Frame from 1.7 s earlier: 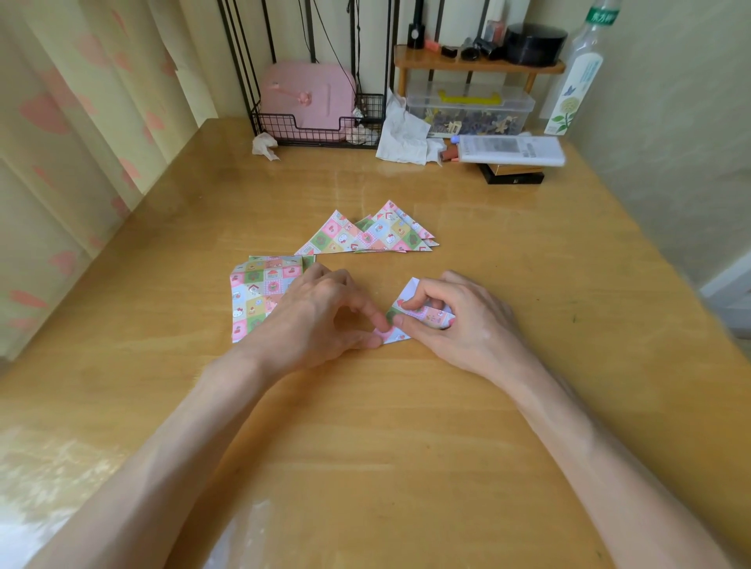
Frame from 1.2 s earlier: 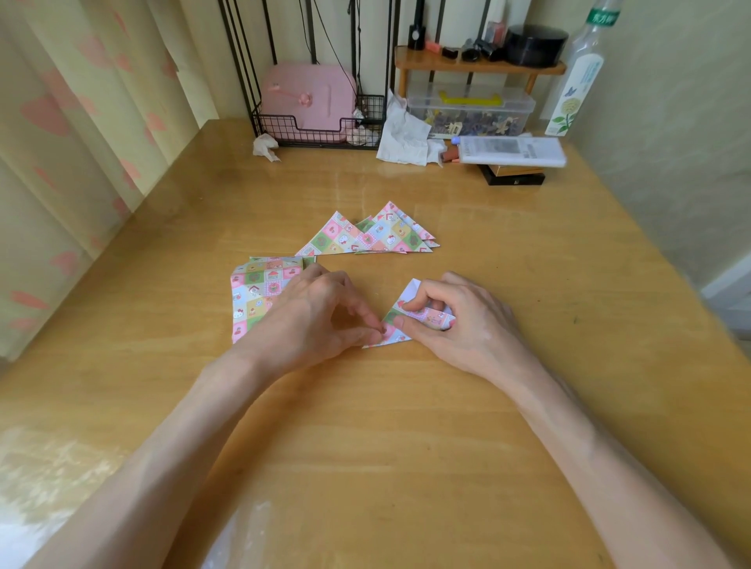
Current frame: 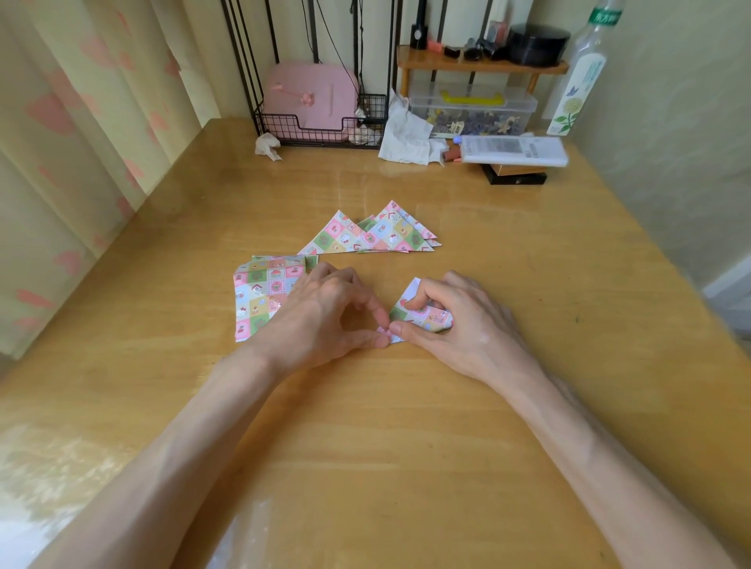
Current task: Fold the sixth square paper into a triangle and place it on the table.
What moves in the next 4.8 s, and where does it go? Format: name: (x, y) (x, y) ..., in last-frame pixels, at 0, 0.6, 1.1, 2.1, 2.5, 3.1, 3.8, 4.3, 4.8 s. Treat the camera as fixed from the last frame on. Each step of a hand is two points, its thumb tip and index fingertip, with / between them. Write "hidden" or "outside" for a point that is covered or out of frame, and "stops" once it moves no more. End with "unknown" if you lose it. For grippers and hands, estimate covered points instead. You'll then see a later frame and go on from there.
patterned origami paper: (415, 313) (415, 316) (411, 317) (411, 318) (413, 317) (415, 316) (424, 312) (430, 311) (432, 311)
left hand: (395, 341)/(390, 323) (377, 343)/(392, 321) (325, 315)/(392, 318) (334, 319)/(395, 320) (357, 333)/(394, 324) (397, 337)/(391, 325) (394, 337)/(407, 316) (388, 333)/(429, 330) (392, 330)/(429, 330)
right hand: (391, 327)/(421, 317) (378, 338)/(413, 312) (370, 345)/(412, 312) (367, 340)/(399, 304) (375, 335)/(398, 302) (397, 333)/(401, 292) (422, 322)/(427, 284) (439, 323)/(447, 285) (452, 327)/(448, 286)

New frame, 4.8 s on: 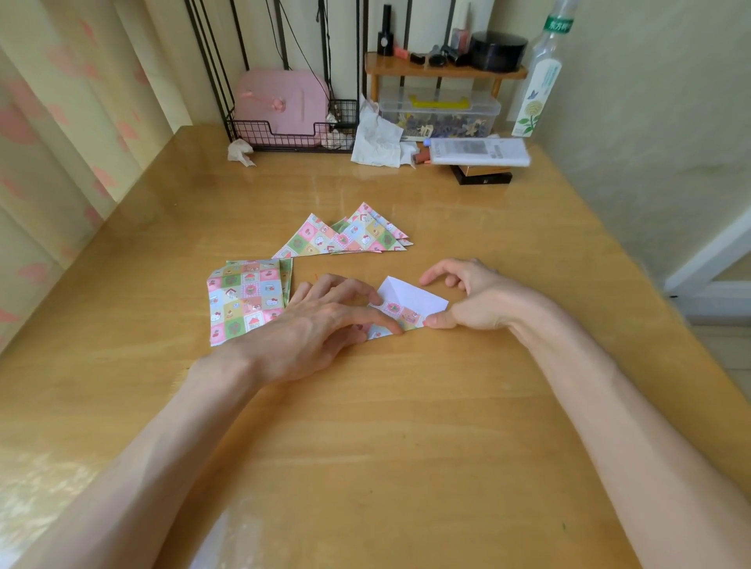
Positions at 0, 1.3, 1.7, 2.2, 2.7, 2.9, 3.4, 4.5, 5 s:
patterned origami paper: (404, 307) (382, 310) (384, 312) (384, 313) (384, 311) (387, 309) (393, 307) (395, 307) (387, 307)
left hand: (365, 327)/(401, 326) (351, 337)/(371, 321) (296, 325)/(366, 319) (295, 331)/(366, 319) (329, 327)/(365, 324) (362, 329)/(365, 324) (370, 340)/(365, 323) (369, 340)/(366, 324) (327, 307)/(359, 311)
right hand: (424, 322)/(419, 283) (355, 328)/(395, 323) (344, 333)/(392, 325) (337, 339)/(376, 329) (352, 331)/(379, 322) (360, 329)/(388, 315) (376, 327)/(402, 307) (411, 300)/(426, 286) (421, 295)/(415, 290)

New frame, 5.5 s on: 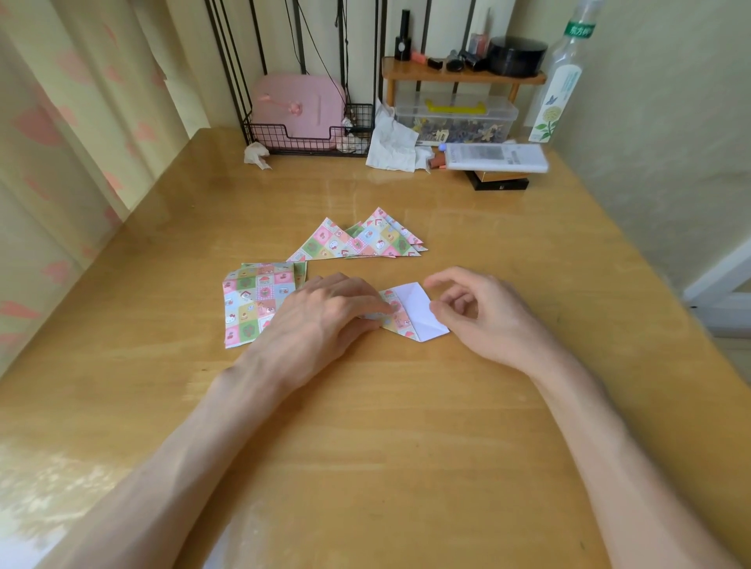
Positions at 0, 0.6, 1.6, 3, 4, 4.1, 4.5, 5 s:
left hand: (377, 320)/(389, 308) (389, 327)/(389, 317) (383, 340)/(381, 338) (394, 349)/(380, 331) (396, 346)/(383, 331) (396, 345)/(383, 330) (395, 343)/(377, 319) (391, 343)/(381, 315)
right hand: (437, 307)/(424, 290) (410, 342)/(403, 328) (393, 335)/(396, 337) (390, 333)/(401, 330) (389, 330)/(401, 330) (388, 332)/(401, 330) stops

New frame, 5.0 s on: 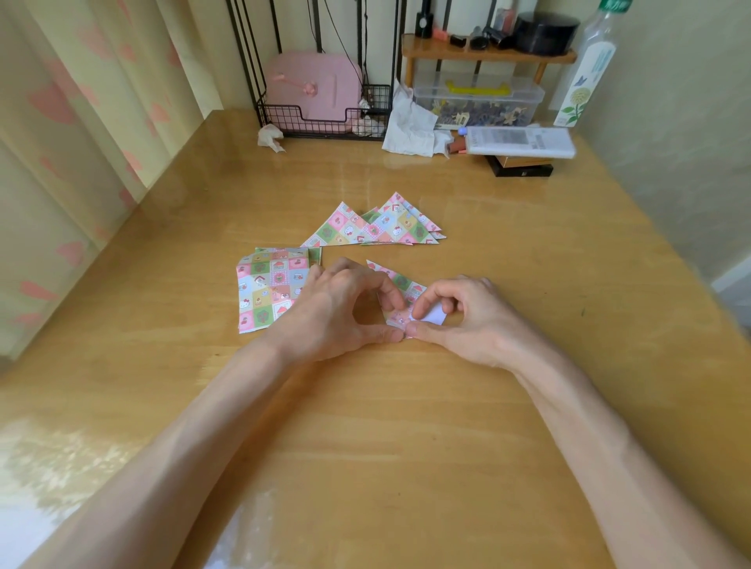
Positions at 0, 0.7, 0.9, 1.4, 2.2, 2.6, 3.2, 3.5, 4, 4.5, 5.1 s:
left hand: (408, 333)/(398, 304) (405, 331)/(395, 303) (404, 332)/(395, 303) (403, 333)/(393, 305) (403, 332)/(396, 303) (403, 330)/(397, 301) (391, 324)/(392, 305) (392, 325)/(391, 305) (391, 326)/(391, 305) (405, 319)/(398, 306) (413, 336)/(399, 294)
right hand: (403, 326)/(415, 318) (400, 330)/(411, 316) (407, 329)/(414, 312) (431, 331)/(418, 306) (420, 332)/(417, 306) (404, 329)/(416, 308) (392, 335)/(414, 309) (388, 339)/(412, 310) (409, 332)/(417, 304) (428, 321)/(420, 295) (433, 301)/(430, 282)

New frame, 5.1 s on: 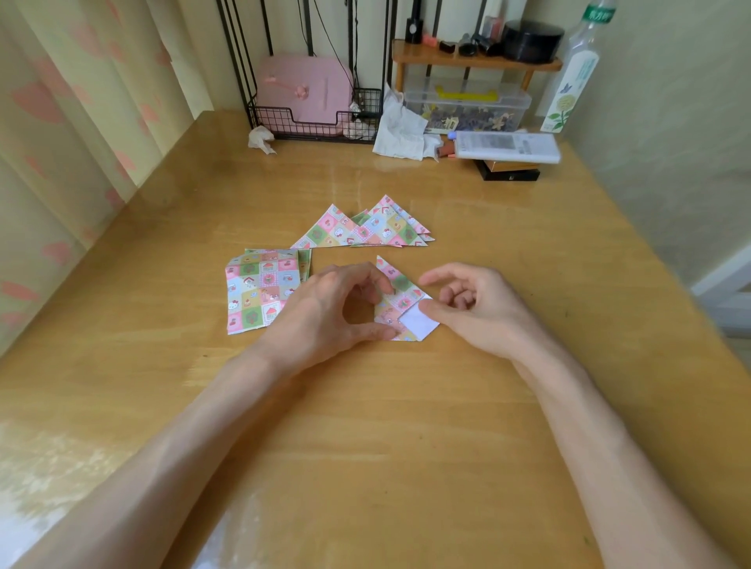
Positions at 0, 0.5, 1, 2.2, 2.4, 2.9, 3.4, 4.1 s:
patterned origami paper: (402, 305) (405, 300) (406, 307) (396, 294) (396, 294) stops
left hand: (401, 336)/(387, 295) (383, 315)/(387, 284) (369, 302)/(394, 266) (361, 330)/(381, 323) (376, 327)/(370, 327) (377, 305)/(367, 313) (380, 299)/(357, 316) (384, 305)/(359, 315)
right hand: (421, 302)/(419, 283) (424, 310)/(421, 286) (405, 338)/(421, 274) (412, 331)/(413, 330) (409, 324)/(416, 325) (415, 298)/(423, 301) (415, 302)/(411, 307) (418, 300)/(412, 303)

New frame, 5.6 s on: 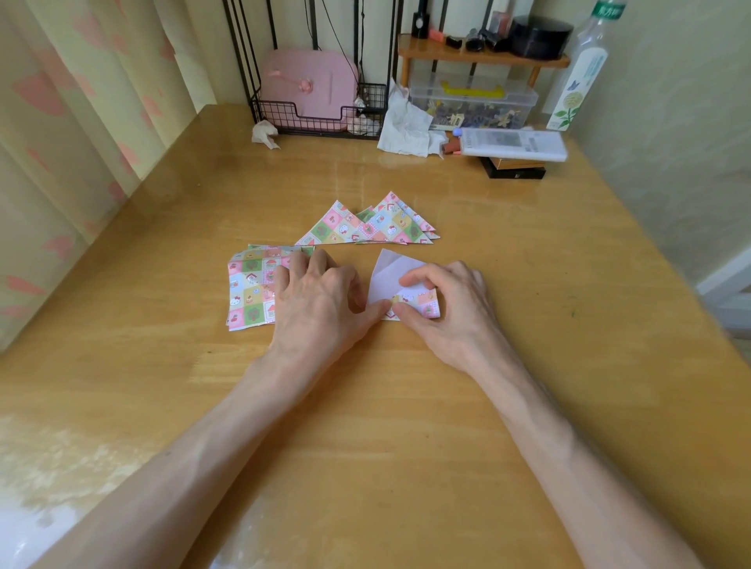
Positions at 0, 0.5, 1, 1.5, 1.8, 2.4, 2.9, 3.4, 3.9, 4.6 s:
left hand: (392, 301)/(356, 304) (386, 308)/(351, 299) (351, 292)/(339, 285) (382, 308)/(349, 288) (381, 307)/(351, 291) (379, 309)/(353, 280) (378, 307)/(353, 280) (389, 304)/(359, 267) (386, 305)/(355, 269) (385, 304)/(354, 272)
right hand: (395, 305)/(401, 283) (384, 308)/(397, 292) (385, 309)/(398, 292) (385, 308)/(400, 292) (377, 309)/(399, 290) (375, 309)/(400, 291) (377, 307)/(399, 291) (394, 303)/(403, 280) (414, 308)/(422, 270) (435, 312)/(428, 268)

